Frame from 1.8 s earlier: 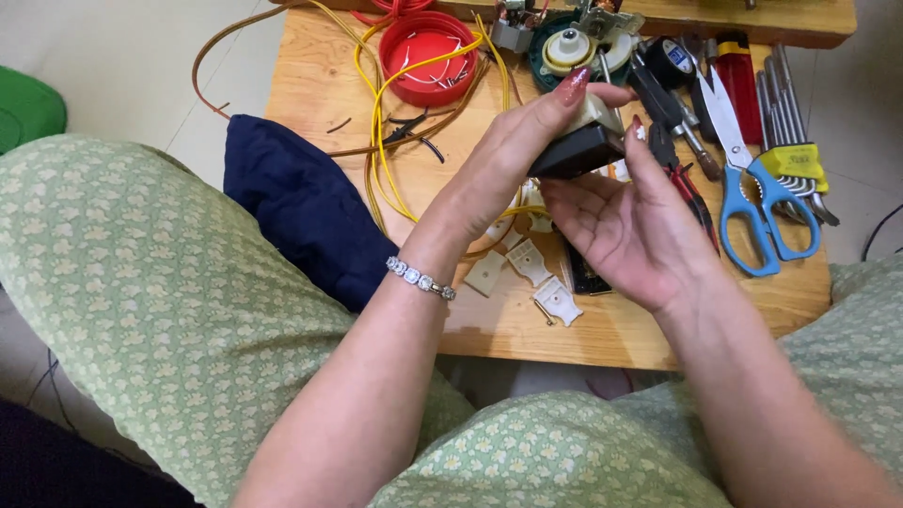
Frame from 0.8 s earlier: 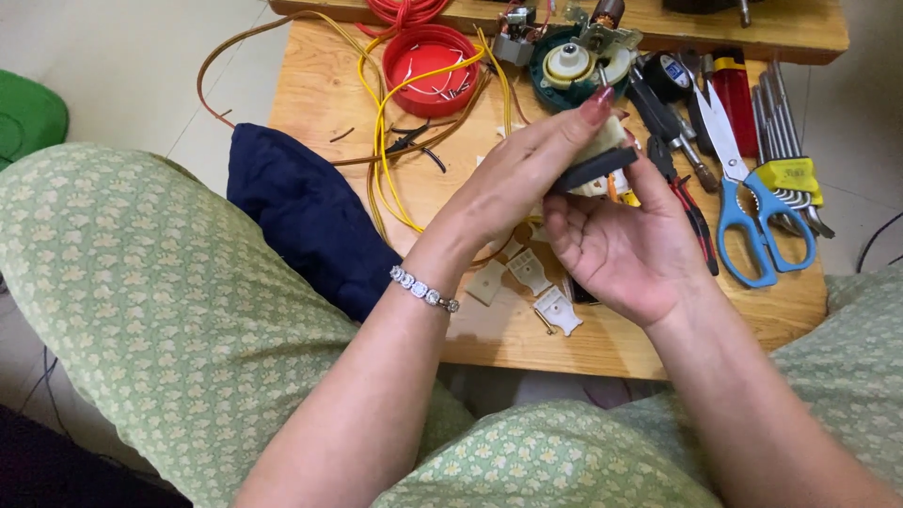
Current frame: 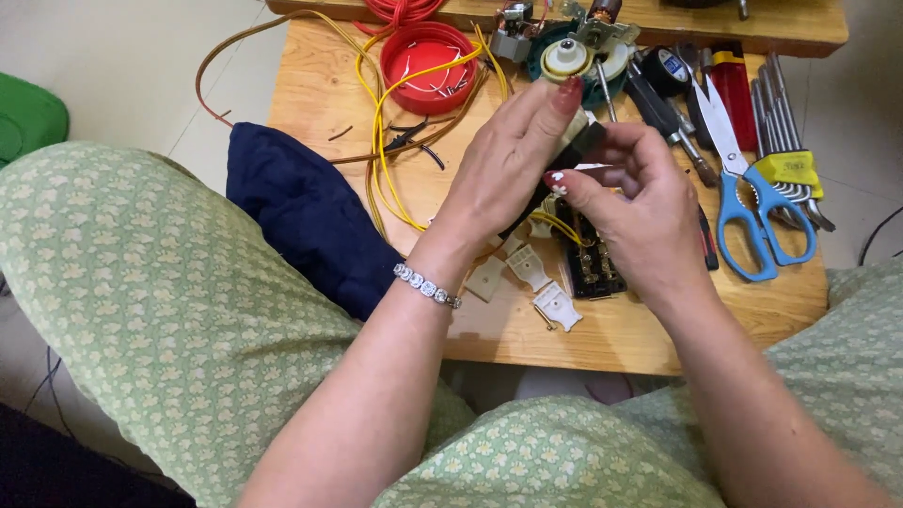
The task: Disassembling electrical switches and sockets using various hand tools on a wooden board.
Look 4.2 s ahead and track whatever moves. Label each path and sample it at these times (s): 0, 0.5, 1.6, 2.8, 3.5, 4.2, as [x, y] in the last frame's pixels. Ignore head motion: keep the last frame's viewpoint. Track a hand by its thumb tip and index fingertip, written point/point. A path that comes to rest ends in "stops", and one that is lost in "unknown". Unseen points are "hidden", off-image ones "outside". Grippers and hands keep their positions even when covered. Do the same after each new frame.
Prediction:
black socket base with metal contacts: [567, 158] [560, 162] [515, 136] [485, 146] [477, 127] [466, 127]
scorched cream socket cover: [574, 127] [567, 124] hidden [471, 123] [461, 114] [451, 115]
yellow and orange screwdriver: [605, 90] [605, 90] [605, 90] [649, 187] [660, 245] [683, 241]
left hand: [562, 97]/[573, 128] [547, 89]/[567, 136] [509, 94]/[510, 104] [434, 92]/[458, 163] [430, 89]/[456, 132] [427, 83]/[448, 126]
right hand: [564, 184]/[590, 137] [553, 179]/[588, 145] [654, 189]/[664, 195] [639, 187]/[643, 159] [650, 230]/[589, 191] [665, 235]/[612, 204]

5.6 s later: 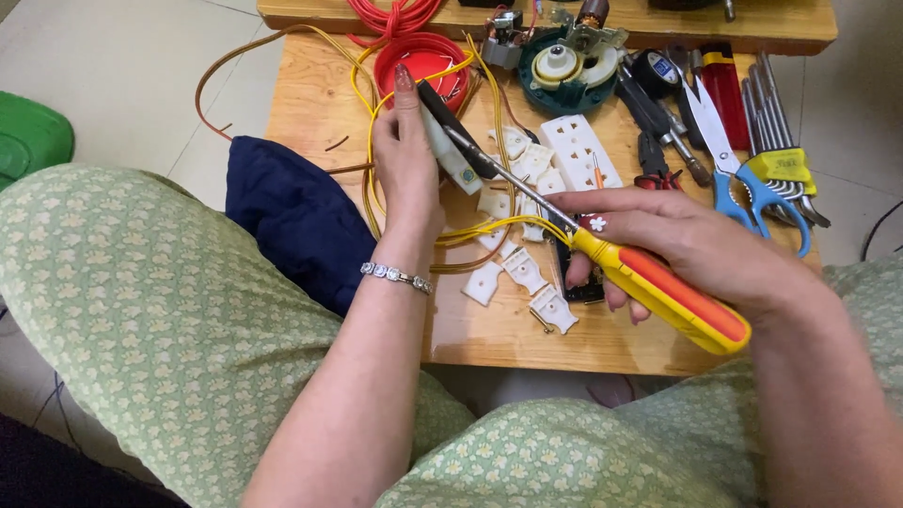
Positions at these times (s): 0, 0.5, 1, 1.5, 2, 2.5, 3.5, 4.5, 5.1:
black socket base with metal contacts: [457, 130] [448, 131] [433, 118] [441, 128] [454, 115] [453, 123] [453, 124] [470, 107] [487, 93]
scorched cream socket cover: [449, 152] [432, 147] [426, 140] [433, 156] [445, 146] [442, 150] [442, 150] [443, 114] [449, 92]
yellow and orange screwdriver: [600, 250] [570, 228] [558, 250] [534, 238] [537, 237] [525, 241] [509, 254] [522, 267] [522, 245]
left hand: [401, 83]/[430, 112] [368, 80]/[432, 103] [368, 80]/[398, 107] [359, 89]/[426, 113] [375, 66]/[440, 117] [378, 71]/[441, 113] [386, 66]/[440, 120] [392, 83]/[468, 65] [399, 69]/[480, 49]
right hand: [601, 226]/[547, 204] [584, 214]/[530, 197] [559, 234]/[525, 204] [521, 253]/[505, 209] [519, 242]/[510, 243] [504, 243]/[517, 244] [494, 261]/[508, 253] [513, 236]/[495, 254] [525, 211]/[481, 213]

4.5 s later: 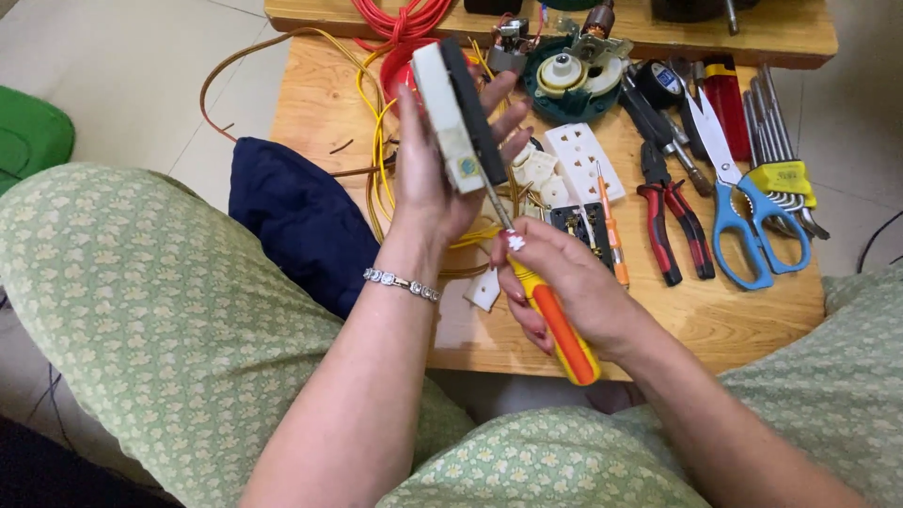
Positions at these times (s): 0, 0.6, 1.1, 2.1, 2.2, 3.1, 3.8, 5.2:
black socket base with metal contacts: [474, 111] [492, 99] [481, 186] [458, 208] [459, 207] [444, 162] [391, 140] [463, 136]
scorched cream socket cover: [447, 119] [454, 97] [476, 122] [464, 161] [465, 160] [448, 110] [380, 104] [473, 103]
yellow and orange screwdriver: [525, 271] [524, 249] [537, 244] [547, 253] [548, 252] [539, 252] [544, 259] [570, 239]
left hand: [398, 88]/[473, 71] [405, 74]/[485, 55] [423, 97]/[465, 95] [422, 120]/[457, 139] [422, 124]/[457, 141] [400, 89]/[442, 83] [326, 107]/[363, 90] [435, 90]/[461, 122]
right hand: [516, 240]/[498, 258] [528, 216]/[484, 217] [507, 249]/[511, 254] [516, 262]/[519, 266] [515, 263]/[521, 268] [516, 264]/[522, 259] [531, 272]/[540, 258] [548, 247]/[565, 242]

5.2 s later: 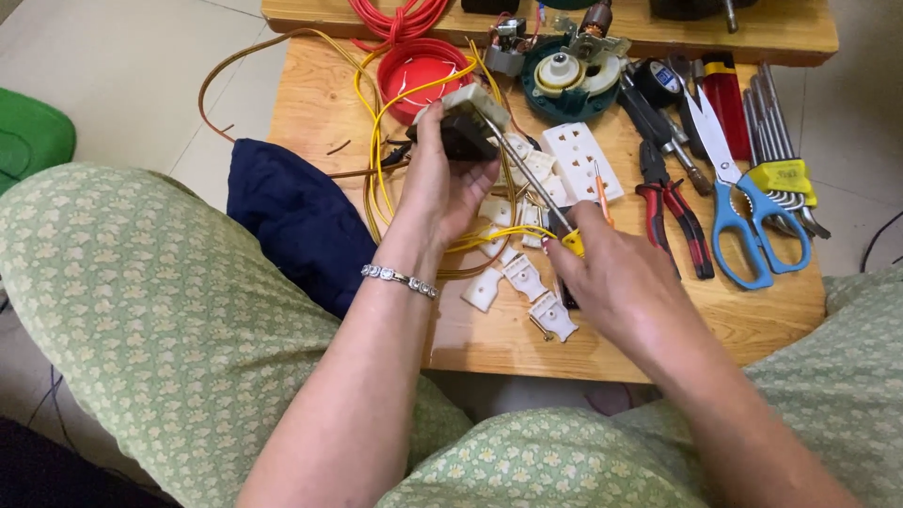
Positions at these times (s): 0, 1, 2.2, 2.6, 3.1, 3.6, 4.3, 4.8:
black socket base with metal contacts: [463, 137] [456, 130] [442, 118] [483, 127] [483, 154] [466, 186] [456, 192] [480, 149]
scorched cream socket cover: [473, 104] [463, 99] [442, 88] [496, 96] [489, 127] [458, 137] [467, 144] [711, 96]
yellow and orange screwdriver: [570, 240] [590, 229] [584, 244] [596, 233] [570, 226] [520, 248] [536, 249] [653, 162]
left hand: [435, 91]/[462, 123] [423, 100]/[462, 107] [421, 88]/[428, 83] [479, 95]/[475, 88] [460, 122]/[477, 114] [419, 108]/[451, 132] [430, 118]/[458, 145] [472, 142]/[473, 135]
right hand: [547, 248]/[565, 243] [566, 241]/[584, 238] [555, 260]/[568, 281] [568, 242]/[588, 245] [554, 265]/[578, 226] [511, 270]/[523, 255] [521, 259]/[524, 276] [645, 170]/[630, 214]

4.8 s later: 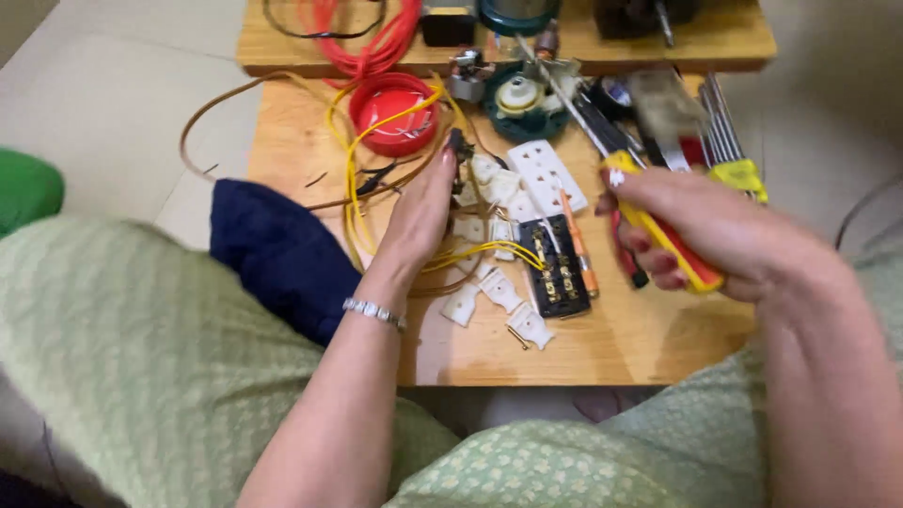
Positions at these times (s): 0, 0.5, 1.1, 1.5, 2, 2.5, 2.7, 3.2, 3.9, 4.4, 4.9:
black socket base with metal contacts: [459, 162] [449, 155] [461, 153] [461, 154] [465, 154] [469, 154] [468, 152] [495, 168] [519, 183] [524, 191] [523, 190]
scorched cream socket cover: [666, 110] [666, 110] [666, 110] [666, 110] [676, 98] [640, 105] [601, 139] [563, 149] [562, 136] stops
yellow and orange screwdriver: [621, 169] [602, 193] [610, 195] [601, 201] [661, 251] stops
left hand: [448, 157]/[452, 149] [411, 127]/[462, 126] [424, 124]/[477, 119] [425, 128]/[471, 120] [424, 129]/[469, 122] [434, 131]/[475, 135] [433, 130]/[470, 131] [467, 139]/[494, 142] [497, 148]/[518, 158] stops
right hand: [615, 177]/[604, 220] [604, 206]/[608, 236] [614, 227]/[640, 189] [618, 203]/[640, 199] [656, 142]/[678, 128] [661, 139]/[666, 136] [624, 184]/[630, 185] [563, 176]/[562, 163] [548, 184]/[536, 166] [567, 167]/[559, 157] [566, 165]/[565, 157]

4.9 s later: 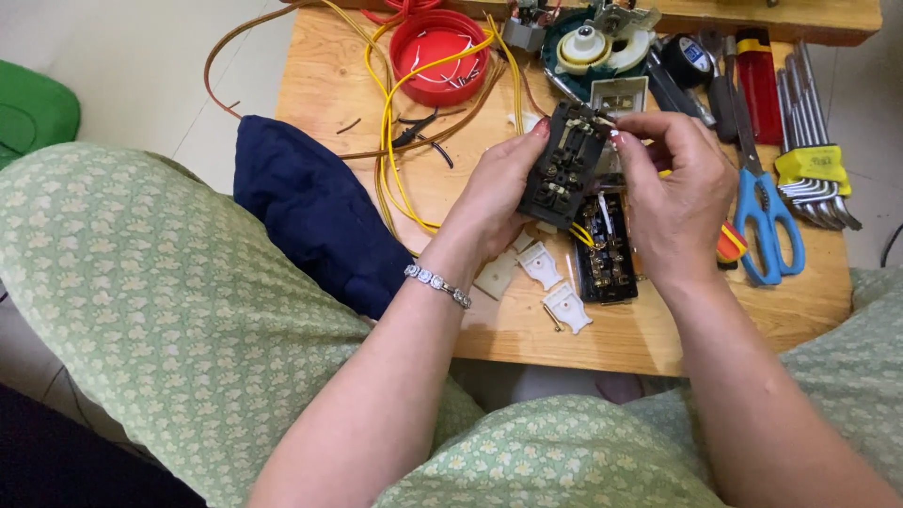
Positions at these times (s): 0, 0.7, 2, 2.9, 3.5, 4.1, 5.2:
black socket base with metal contacts: [564, 164] [545, 140] [559, 145] [572, 157] [558, 141] [576, 132] [579, 163]
left hand: [543, 120]/[562, 136] [522, 103]/[542, 114] [563, 124]/[563, 110] [554, 126]/[569, 122] [537, 114]/[551, 108] [558, 111]/[571, 94] [561, 131]/[573, 131]
right hand: [618, 138]/[618, 128] [605, 152]/[595, 122] [605, 145]/[589, 123] [628, 132]/[625, 131] [596, 140]/[589, 130] [633, 121]/[631, 117] [626, 126]/[629, 130]

